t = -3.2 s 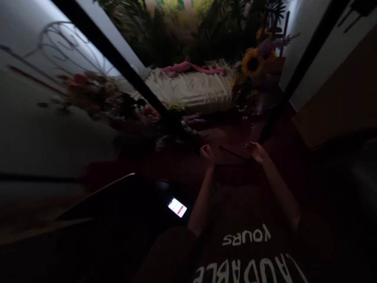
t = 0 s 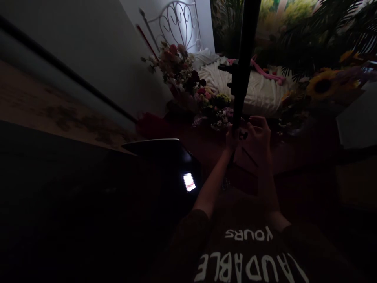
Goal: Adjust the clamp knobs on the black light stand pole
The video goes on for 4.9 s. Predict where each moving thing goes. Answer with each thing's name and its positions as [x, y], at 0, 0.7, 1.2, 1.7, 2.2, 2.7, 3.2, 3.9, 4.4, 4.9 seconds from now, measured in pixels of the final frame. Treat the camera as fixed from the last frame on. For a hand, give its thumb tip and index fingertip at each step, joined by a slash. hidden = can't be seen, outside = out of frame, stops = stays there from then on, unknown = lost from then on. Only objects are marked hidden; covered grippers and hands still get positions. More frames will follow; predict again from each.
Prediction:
black light stand pole: [351, 155] [351, 155] [351, 155] [351, 155] [351, 155] [351, 155] outside outside outside outside
left hand: [238, 129]/[238, 125] [238, 128]/[236, 125] [238, 127]/[237, 125] [239, 127]/[239, 125] [235, 133]/[236, 127] [261, 155]/[256, 149] [320, 166]/[319, 157] [317, 164]/[316, 158] [316, 165]/[316, 158] [319, 165]/[319, 159]
right hand: [248, 123]/[249, 117] [247, 130]/[249, 128] [243, 140]/[245, 134] [245, 134]/[244, 139] [251, 134]/[247, 141] [361, 157]/[338, 165] [326, 174]/[323, 176] [326, 164]/[328, 161] [347, 149]/[349, 147] [373, 155]/[365, 145]

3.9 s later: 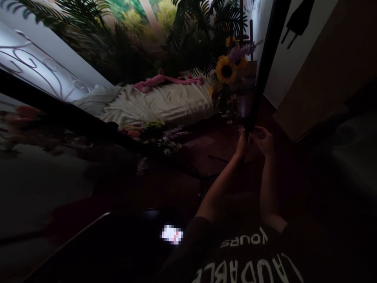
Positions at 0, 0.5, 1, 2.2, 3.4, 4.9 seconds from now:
black light stand pole: [88, 124] [88, 124] [88, 124] [88, 124] [88, 124] [82, 119]
black light stand pole: [260, 83] [263, 77] [264, 76] [260, 88] [259, 89] [263, 96]
left hand: [251, 134]/[249, 129] [250, 135]/[248, 130] [251, 134]/[250, 129] [251, 134]/[250, 129] [251, 134]/[249, 129] [166, 153]/[169, 151]
right hand: [252, 132]/[254, 128] [250, 115]/[253, 111] [262, 109]/[258, 104] [256, 143]/[259, 134] [257, 137]/[256, 138] [180, 150]/[180, 158]

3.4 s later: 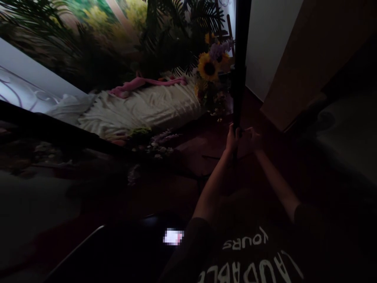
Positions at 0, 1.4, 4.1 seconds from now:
black light stand pole: [71, 135] [59, 128] [63, 134]
black light stand pole: [239, 83] [237, 94] [237, 94]
left hand: [239, 128]/[237, 123] [155, 157]/[159, 155] [161, 153]/[161, 152]
right hand: [244, 130]/[244, 131] [170, 152]/[171, 159] [159, 161]/[147, 145]

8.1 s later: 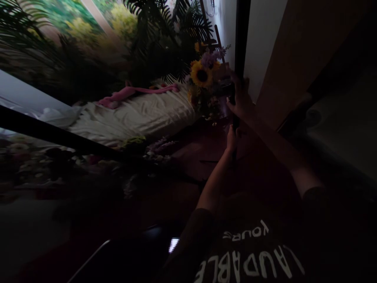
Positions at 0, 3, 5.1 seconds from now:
black light stand pole: [74, 140] [74, 140] [91, 132]
black light stand pole: [239, 83] [237, 106] [237, 106]
right hand: [223, 98]/[227, 73] [213, 160]/[211, 158] [117, 160]/[135, 160]

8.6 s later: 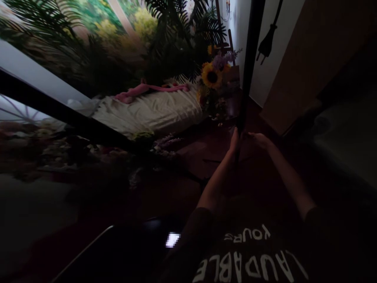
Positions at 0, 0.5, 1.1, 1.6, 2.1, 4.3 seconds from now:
black light stand pole: [246, 85] [246, 84] [246, 85] [247, 85] [247, 85] [253, 80]
left hand: [244, 131]/[242, 127] [243, 131]/[242, 126] [243, 132]/[240, 127] [243, 132]/[241, 128] [243, 132]/[241, 128] [155, 176]/[160, 172]
right hand: [248, 133]/[247, 136] [248, 133]/[246, 129] [229, 117]/[233, 123] [232, 92]/[235, 100] [248, 135]/[250, 131] [213, 163]/[211, 161]

